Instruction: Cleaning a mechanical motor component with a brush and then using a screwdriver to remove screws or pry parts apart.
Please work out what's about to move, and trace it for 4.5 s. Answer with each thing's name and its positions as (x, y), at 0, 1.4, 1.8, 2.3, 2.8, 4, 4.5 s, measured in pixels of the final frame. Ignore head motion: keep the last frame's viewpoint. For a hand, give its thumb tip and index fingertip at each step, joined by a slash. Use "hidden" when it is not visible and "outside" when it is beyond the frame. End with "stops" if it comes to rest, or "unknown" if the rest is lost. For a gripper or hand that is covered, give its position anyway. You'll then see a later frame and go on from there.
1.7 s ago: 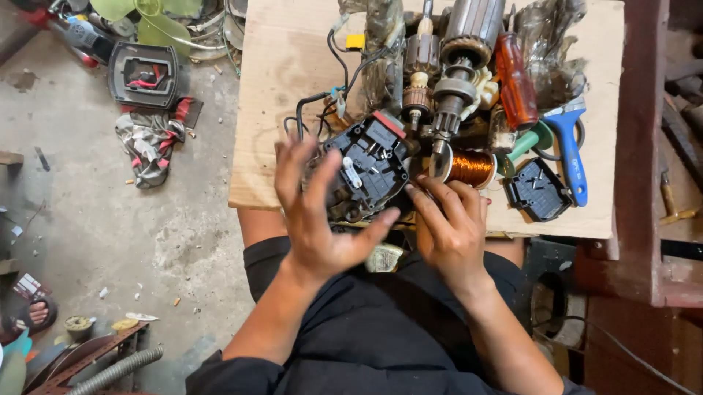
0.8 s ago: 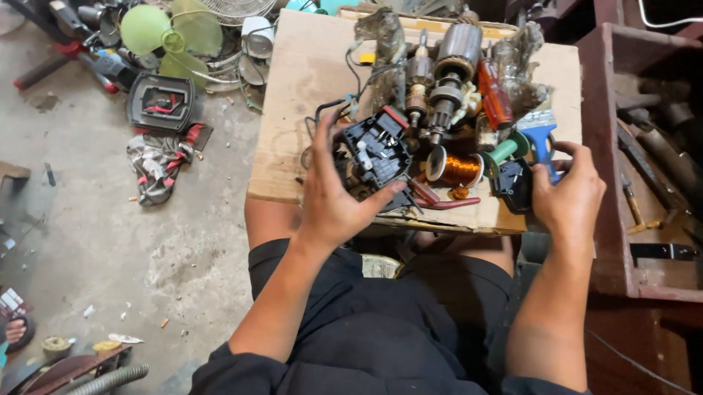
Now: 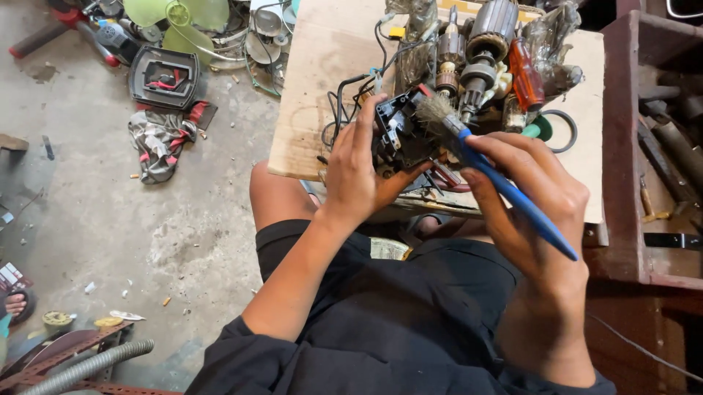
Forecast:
blue-handled paintbrush: (483, 167) (489, 176) (526, 154) (539, 165) (477, 170) (464, 162) (465, 165)
pump assembly with black switch box: (401, 132) (400, 132) (407, 130) (405, 132) (379, 130) (378, 171) (381, 168)
left hand: (427, 162)/(379, 94) (426, 170)/(377, 97) (422, 171)/(378, 96) (429, 169)/(381, 99) (392, 167)/(371, 93) (397, 214)/(365, 134) (399, 213)/(368, 130)
right hand: (470, 167)/(473, 144) (469, 180)/(476, 171) (509, 150)/(516, 139) (524, 152)/(526, 146) (476, 180)/(474, 171) (409, 171)/(424, 134) (411, 161)/(422, 138)

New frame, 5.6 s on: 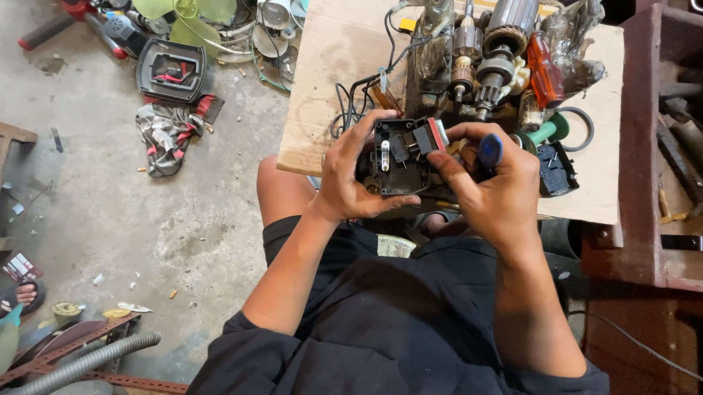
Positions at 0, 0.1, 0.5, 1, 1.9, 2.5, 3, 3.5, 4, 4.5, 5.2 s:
blue-handled paintbrush: (490, 151) (493, 150) (487, 155) (498, 151) (486, 160) (494, 144) (494, 155) (518, 155) (498, 158) (478, 179) (464, 179)
pump assembly with black switch box: (401, 156) (401, 157) (397, 158) (403, 155) (402, 159) (402, 148) (411, 145) (434, 149) (420, 155) (418, 157) (414, 157)
left hand: (416, 201)/(387, 113) (416, 200)/(388, 114) (415, 204)/(384, 116) (419, 200)/(391, 115) (418, 204)/(390, 120) (425, 190)/(382, 109) (430, 176)/(384, 111) (442, 176)/(413, 112) (427, 199)/(410, 117) (426, 193)/(411, 115) (425, 191)/(410, 113)
right hand: (435, 151)/(449, 138) (434, 150)/(449, 132) (433, 152)/(441, 126) (438, 149)/(452, 140) (437, 158)/(446, 129) (445, 140)/(452, 122) (441, 148)/(456, 115) (461, 152)/(475, 122) (440, 161)/(449, 110) (438, 160)/(431, 123) (431, 156)/(432, 123)

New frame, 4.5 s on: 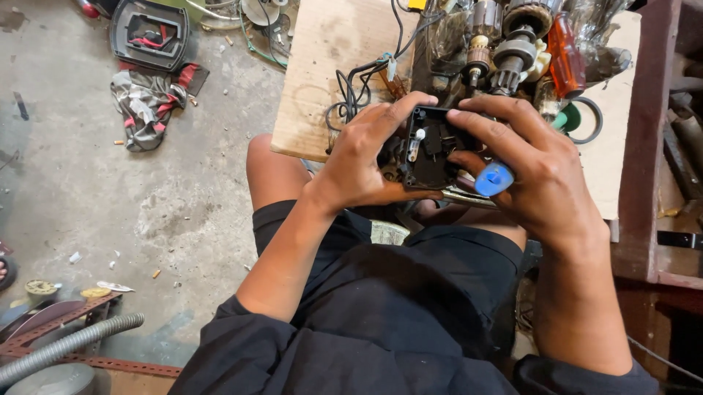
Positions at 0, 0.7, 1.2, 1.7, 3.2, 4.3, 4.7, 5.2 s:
blue-handled paintbrush: (500, 176) (487, 176) (487, 180) (527, 181) (485, 185) (574, 202) (596, 190) (636, 146)
pump assembly with black switch box: (434, 147) (430, 147) (431, 149) (437, 152) (429, 148) (432, 124) (430, 119) (451, 115)
left hand: (439, 187)/(430, 100) (439, 185)/(428, 97) (442, 183)/(429, 100) (440, 193)/(431, 107) (443, 186)/(428, 104) (444, 171)/(420, 77) (440, 165)/(416, 72) (488, 175)/(476, 124)
right hand: (455, 152)/(452, 111) (450, 147)/(454, 110) (451, 146)/(454, 115) (463, 164)/(476, 113) (444, 145)/(443, 133) (673, 228)/(591, 163) (656, 214)/(618, 185) (633, 197)/(640, 164)

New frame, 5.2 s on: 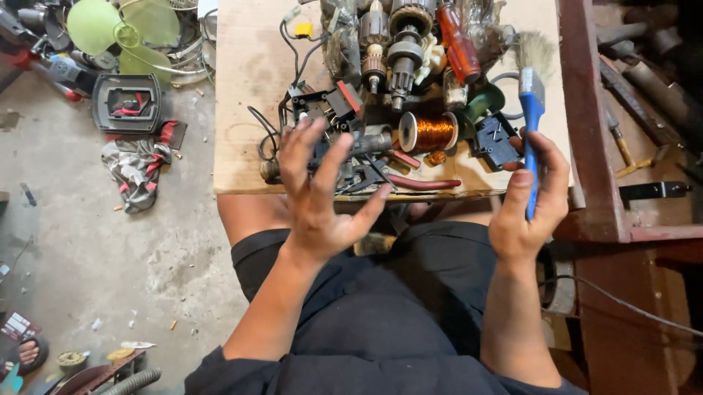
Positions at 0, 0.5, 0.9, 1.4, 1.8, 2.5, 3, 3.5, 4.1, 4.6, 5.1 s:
blue-handled paintbrush: (532, 118) (503, 112) (498, 113) (498, 113) (498, 113) (494, 116) (556, 127) (392, 210) (371, 223) (395, 205) (409, 191)
pump assembly with black switch box: (330, 134) (325, 132) (306, 119) (278, 104) (280, 107) (318, 122) stops
left hand: (392, 179)/(344, 140) (357, 161)/(281, 107) (327, 145)/(266, 91) (297, 128)/(239, 77) (296, 134)/(244, 80) (344, 164)/(274, 95) (312, 147)/(279, 86) (303, 156)/(276, 91) (300, 157)/(276, 99) (305, 157)/(276, 99) (308, 154)/(277, 100)
right hand: (527, 172)/(535, 136) (469, 142)/(494, 111) (415, 175)/(422, 167) (375, 182)/(379, 167) (387, 178)/(382, 168) (467, 143)/(481, 119) (561, 146)/(580, 142) (371, 232)/(385, 210) (333, 231)/(330, 192) (363, 197)/(364, 182) (372, 187)/(382, 169)

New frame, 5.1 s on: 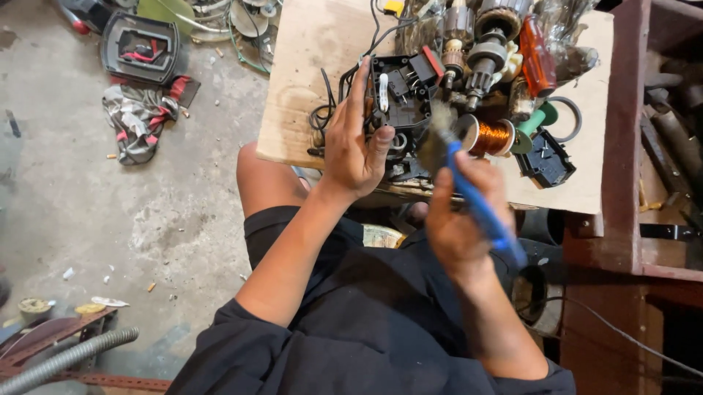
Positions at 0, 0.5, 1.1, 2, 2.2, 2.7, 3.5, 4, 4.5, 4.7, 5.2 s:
blue-handled paintbrush: (470, 187) (453, 195) (461, 213) (402, 238) (493, 196) (447, 226) (472, 213) (479, 208) (501, 212) (507, 221) (473, 229)
pump assembly with black switch box: (400, 101) (400, 101) (401, 101) (400, 104) (401, 100) (402, 101) (403, 101) (407, 100) (406, 101) (394, 92) (368, 108)
left hand: (387, 130)/(364, 69) (382, 130)/(362, 65) (380, 116)/(368, 53) (381, 121)/(367, 58) (383, 120)/(366, 57) (383, 119)/(366, 58) (385, 118)/(366, 59) (392, 118)/(368, 59) (426, 148)/(369, 57) (405, 122)/(379, 59) (338, 89)/(355, 68)
right hand: (445, 174)/(462, 159) (427, 184)/(436, 167) (450, 197)/(444, 184) (391, 227)/(381, 204) (477, 179)/(485, 172) (431, 210)/(429, 196) (457, 199)/(451, 188) (458, 189)/(449, 182) (478, 189)/(477, 186) (484, 205)/(479, 200) (439, 207)/(441, 205)

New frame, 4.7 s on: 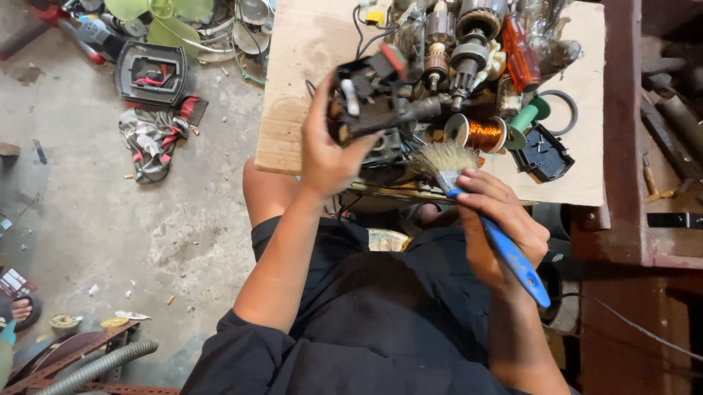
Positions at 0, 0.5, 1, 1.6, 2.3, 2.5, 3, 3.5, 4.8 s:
blue-handled paintbrush: (481, 217) (449, 227) (443, 218) (449, 211) (432, 214) (440, 200) (420, 194) (414, 191) (423, 193)
pump assembly with black switch box: (371, 101) (353, 117) (330, 117) (343, 146) (341, 129) (338, 126) stops
left hand: (385, 128)/(354, 71) (322, 101)/(337, 81) (301, 103)/(308, 83) (329, 146)/(279, 113) (322, 139)/(303, 121) (321, 133)/(286, 106) (298, 122)/(287, 106) (302, 122)/(290, 107) (314, 129)/(294, 107)
right hand: (462, 203)/(458, 198) (419, 208)/(420, 205) (429, 207)/(428, 190) (430, 195)/(421, 185) (412, 196)/(409, 177) (417, 182)/(421, 163) (394, 177)/(394, 160) (393, 174)/(393, 156) (404, 174)/(404, 158)

